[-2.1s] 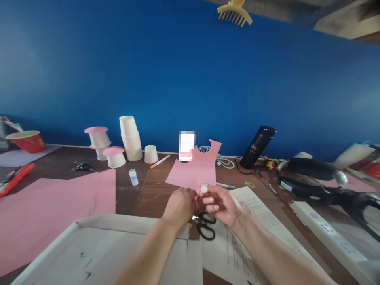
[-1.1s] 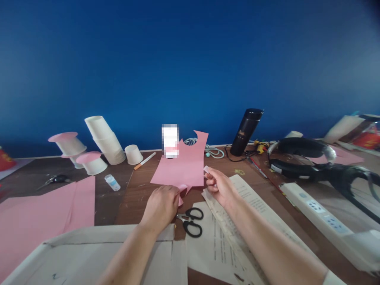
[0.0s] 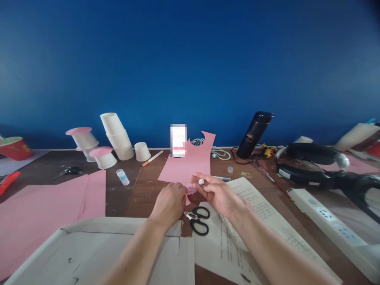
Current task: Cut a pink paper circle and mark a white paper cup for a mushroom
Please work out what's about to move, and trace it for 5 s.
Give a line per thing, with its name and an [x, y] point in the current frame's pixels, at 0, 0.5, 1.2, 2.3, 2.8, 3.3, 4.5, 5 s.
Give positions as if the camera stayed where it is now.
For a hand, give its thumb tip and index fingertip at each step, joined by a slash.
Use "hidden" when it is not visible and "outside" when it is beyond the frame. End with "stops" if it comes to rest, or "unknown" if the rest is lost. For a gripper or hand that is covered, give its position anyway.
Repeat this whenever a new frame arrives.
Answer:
small white glue stick: [201, 181] [200, 181] [198, 183] [196, 185] [192, 185] [190, 185] [191, 188] [191, 192]
left hand: [183, 194]/[185, 198] [184, 194]/[186, 197] [188, 187]/[190, 181] [193, 190]/[195, 182] [193, 188]/[192, 184] [191, 187]/[191, 185] [189, 191]/[194, 186] [190, 193]/[197, 190]
right hand: [203, 189]/[197, 174] [202, 179]/[195, 176] [201, 179]/[197, 180] [198, 181]/[195, 185] [198, 180]/[193, 185] [196, 182]/[193, 188] [191, 189]/[191, 190] [191, 192]/[193, 193]

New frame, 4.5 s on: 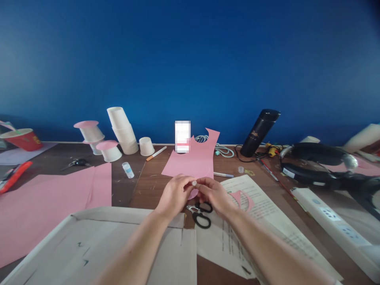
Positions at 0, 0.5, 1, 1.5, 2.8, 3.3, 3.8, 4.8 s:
small white glue stick: [194, 183] [194, 186] [194, 188] [181, 182] [181, 189] [182, 191] hidden hidden
left hand: [192, 186]/[198, 181] [194, 188]/[201, 185] [194, 189]/[202, 187] [182, 184]/[184, 181] [181, 192]/[182, 192] [181, 196]/[183, 192] [192, 198]/[189, 185] [185, 184]/[182, 192]
right hand: [195, 184]/[195, 185] [194, 186]/[197, 187] [195, 187]/[197, 189] [201, 175]/[198, 181] [196, 181]/[194, 186] [195, 181]/[192, 184] [195, 180]/[192, 184] [193, 191]/[192, 192]

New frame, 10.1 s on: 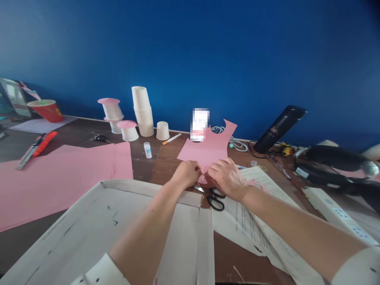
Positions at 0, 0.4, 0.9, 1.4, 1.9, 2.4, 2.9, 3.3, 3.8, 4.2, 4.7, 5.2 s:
pink paper circle: [202, 176] [203, 176] [204, 174] [203, 175] [204, 175] [203, 175] [203, 175] [203, 176] [205, 173] [204, 173] [207, 169] [209, 168]
small white glue stick: hidden hidden hidden hidden hidden hidden hidden hidden [198, 169] [197, 174] [204, 171] [209, 173]
left hand: [199, 170]/[201, 173] [200, 170]/[202, 173] [202, 170]/[200, 176] [203, 169]/[200, 175] [203, 169]/[201, 176] [207, 168]/[201, 176] [207, 168]/[201, 176] [206, 170]/[205, 174] [202, 173]/[201, 168] [199, 174]/[197, 173] [207, 173]/[205, 172] [210, 174]/[214, 173]
right hand: [210, 173]/[212, 177] [210, 174]/[210, 179] [208, 177]/[213, 179] [210, 178]/[209, 180] [210, 179]/[207, 178] [205, 180]/[210, 183] [204, 180]/[210, 182] [207, 176]/[213, 183] [210, 175]/[207, 177] stops

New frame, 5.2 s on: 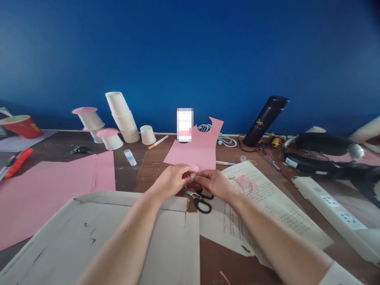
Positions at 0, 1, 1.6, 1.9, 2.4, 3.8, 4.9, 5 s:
pink paper circle: [192, 170] [194, 171] [194, 171] [190, 173] [188, 174] stops
small white glue stick: [192, 175] [194, 176] [191, 176] [182, 175] [182, 178] [182, 180] hidden hidden
left hand: [193, 177]/[197, 175] [195, 179]/[196, 180] [192, 177]/[192, 177] [184, 176]/[183, 177] [182, 178]/[183, 177] stops
right hand: [196, 177]/[196, 185] [196, 177]/[200, 186] [195, 177]/[198, 188] [199, 171]/[200, 176] [195, 174]/[197, 176] [190, 179]/[195, 183] [188, 180]/[192, 178] [187, 180]/[191, 178]

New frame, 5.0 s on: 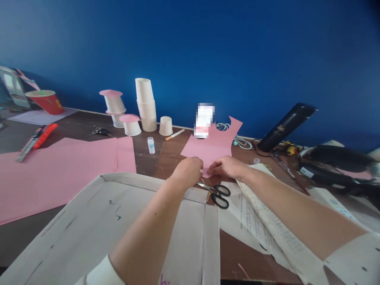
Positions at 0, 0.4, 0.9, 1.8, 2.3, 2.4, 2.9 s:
right hand: [207, 175]/[209, 173] [209, 174]/[209, 172] [208, 175]/[211, 174] [209, 175]/[211, 173] [215, 174]/[214, 171] [215, 172]/[214, 169] [216, 165]/[221, 177]

